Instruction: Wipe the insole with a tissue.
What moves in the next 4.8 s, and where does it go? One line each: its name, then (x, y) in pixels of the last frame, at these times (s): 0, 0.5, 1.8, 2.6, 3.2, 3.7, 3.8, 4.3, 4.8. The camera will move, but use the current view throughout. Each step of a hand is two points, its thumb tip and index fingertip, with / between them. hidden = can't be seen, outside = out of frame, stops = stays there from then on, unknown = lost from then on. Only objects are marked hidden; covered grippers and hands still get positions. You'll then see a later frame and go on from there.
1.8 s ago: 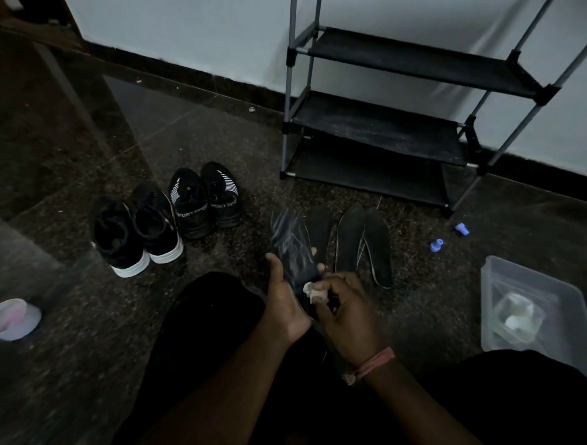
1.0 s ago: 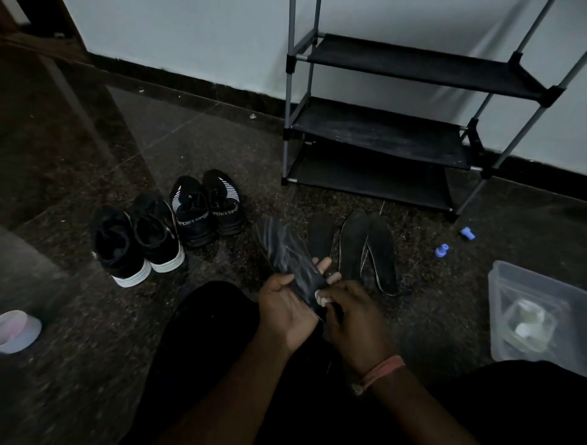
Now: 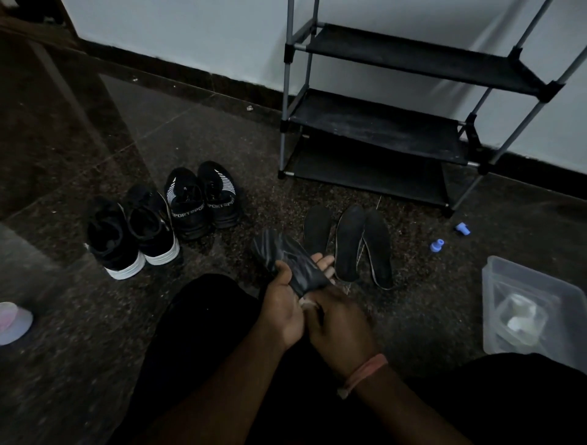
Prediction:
black insole with gray streaks: (303, 273) (305, 276) (310, 282) (317, 283) (314, 285) (311, 283) (314, 287) (305, 284) (302, 274)
crumpled white tissue: (307, 303) (317, 292) (309, 303) (333, 280) (324, 281) (326, 292) (349, 272) (330, 282) (321, 289)
left hand: (283, 259)/(320, 262) (286, 262)/(322, 264) (292, 268)/(326, 272) (304, 271)/(340, 275) (299, 270)/(333, 274) (292, 266)/(329, 270) (294, 268)/(324, 268) (291, 253)/(319, 259) (287, 260)/(321, 263)
right hand: (309, 307)/(304, 309) (321, 297)/(315, 298) (315, 310)/(307, 311) (338, 284)/(330, 283) (332, 287)/(323, 285) (331, 297)/(323, 298) (353, 273)/(347, 272) (329, 289)/(328, 277) (322, 293)/(322, 277)

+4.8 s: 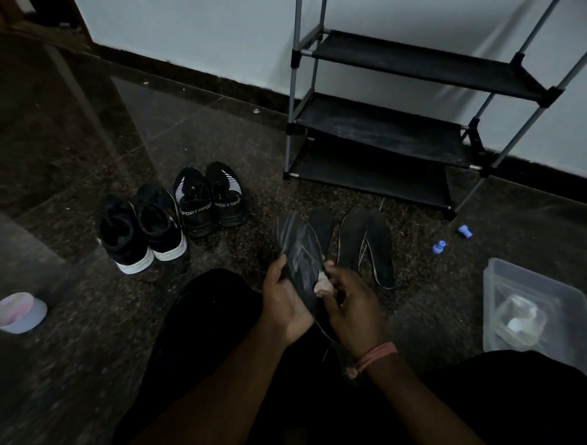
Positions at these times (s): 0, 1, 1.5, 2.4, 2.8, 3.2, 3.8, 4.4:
black insole with gray streaks: (305, 271) (316, 275) (315, 273) (317, 270) (312, 272) (315, 278) (316, 274) (320, 281)
crumpled white tissue: (323, 284) (331, 279) (324, 283) (325, 278) (317, 288) (320, 289) (320, 286) (353, 264)
left hand: (291, 256)/(324, 260) (303, 267)/(334, 273) (306, 267)/(336, 274) (307, 268)/(338, 273) (302, 270)/(333, 273) (306, 270)/(338, 275) (304, 267)/(334, 271) (305, 264)/(329, 265)
right hand: (324, 288)/(324, 273) (335, 282)/(334, 291) (329, 286)/(326, 293) (329, 282)/(331, 292) (322, 294)/(320, 302) (325, 291)/(326, 301) (324, 287)/(324, 296) (354, 263)/(352, 269)

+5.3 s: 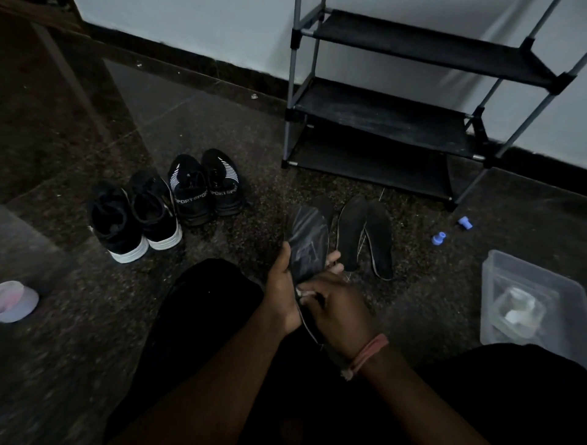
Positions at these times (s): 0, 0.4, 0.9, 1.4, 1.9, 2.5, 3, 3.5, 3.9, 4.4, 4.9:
black insole with gray streaks: (310, 267) (325, 268) (326, 268) (325, 248) (328, 229) (337, 230) (339, 244) (340, 247) (342, 246) (345, 245) (355, 239)
crumpled white tissue: (305, 293) (314, 279) (313, 289) (351, 235) (347, 224) (350, 220) (345, 223) (333, 234) (333, 233) (345, 228) (362, 218)
left hand: (287, 244)/(330, 256) (299, 251)/(334, 269) (304, 250)/(337, 273) (325, 245)/(341, 229) (326, 200)/(349, 213) (325, 200)/(352, 211) (334, 207)/(354, 220) (332, 209)/(357, 218) (333, 211)/(353, 220) (339, 210)/(358, 221) (339, 213)/(362, 221)
right hand: (309, 297)/(299, 289) (327, 286)/(314, 280) (321, 289)/(312, 290) (351, 235)/(348, 224) (345, 229)/(345, 220) (348, 225)/(345, 214) (343, 229)/(342, 215) (339, 237)/(332, 232) (337, 237)/(333, 234) (350, 233)/(347, 232) (363, 222)/(362, 220)

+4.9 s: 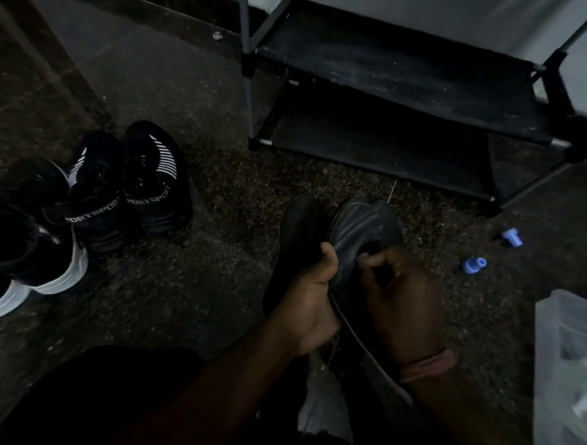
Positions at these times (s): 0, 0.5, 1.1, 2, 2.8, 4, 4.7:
black insole with gray streaks: (350, 289) (334, 300) (327, 300) (331, 298) (331, 281) (341, 260) (347, 282)
crumpled white tissue: (363, 261) (328, 271) (325, 279) (325, 284) (392, 254) (321, 289) (365, 269)
left hand: (325, 246)/(362, 253) (318, 242)/(361, 254) (314, 240)/(354, 251) (317, 248)/(355, 265) (305, 224)/(351, 237) (323, 258)/(331, 273) (331, 290)/(362, 255)
right hand: (364, 266)/(362, 266) (336, 275)/(332, 280) (333, 286)/(327, 288) (338, 285)/(332, 286) (396, 243)/(403, 231) (328, 291)/(321, 286) (371, 273)/(362, 267)

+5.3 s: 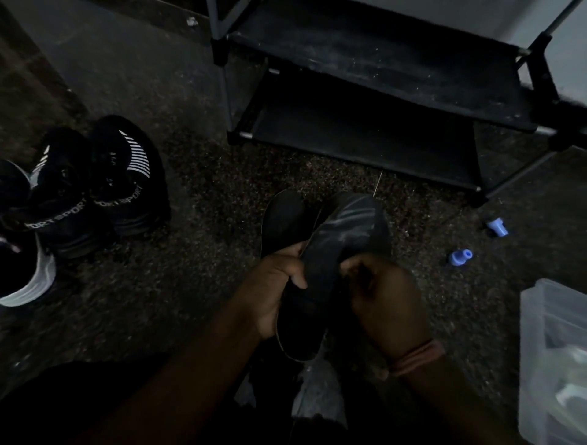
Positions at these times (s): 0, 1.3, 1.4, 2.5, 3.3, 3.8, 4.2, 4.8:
black insole with gray streaks: (324, 273) (327, 290) (331, 291) (324, 317) (313, 319) (334, 315) (343, 323) (327, 310)
crumpled white tissue: (345, 269) (332, 274) (345, 259) (337, 264) (317, 282) (345, 244) (359, 245) (338, 258)
left hand: (310, 284)/(338, 249) (306, 242)/(343, 252) (304, 238)/(346, 249) (332, 262)/(359, 271) (315, 250)/(343, 274) (332, 263)/(348, 262) (342, 270)/(356, 269) (321, 256)/(346, 261)
right hand: (350, 278)/(338, 270) (340, 275)/(332, 267) (349, 265)/(347, 254) (345, 269)/(337, 262) (322, 280)/(315, 276) (350, 261)/(345, 253) (361, 260)/(353, 254) (350, 270)/(338, 269)

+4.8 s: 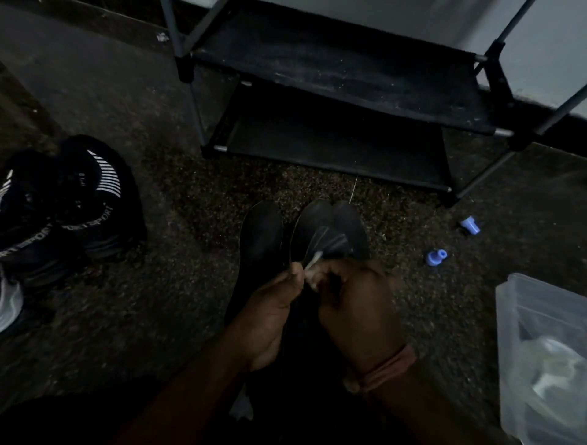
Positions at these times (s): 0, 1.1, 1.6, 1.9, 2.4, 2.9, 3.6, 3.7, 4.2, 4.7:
black insole with gray streaks: (305, 321) (288, 331) (294, 330) (324, 321) (294, 319) (307, 314) (284, 317) (295, 313) (295, 328) (310, 332)
crumpled white tissue: (313, 268) (278, 300) (289, 292) (329, 268) (289, 291) (315, 276) (295, 283) (301, 284) (301, 286) (314, 280)
left hand: (296, 266)/(322, 270) (277, 255)/(319, 265) (284, 261)/(319, 270) (316, 278)/(327, 274) (289, 266)/(303, 258) (291, 267)/(309, 259) (276, 268)/(303, 251) (277, 276)/(309, 255) (292, 298)/(318, 278) (295, 302)/(323, 276)
right hand: (324, 279)/(313, 279) (285, 304)/(280, 299) (296, 299)/(295, 297) (335, 274)/(329, 275) (297, 291)/(297, 298) (319, 279)/(320, 289) (299, 289)/(299, 287) (305, 289)/(303, 284) (311, 290)/(303, 287) (322, 286)/(316, 284)

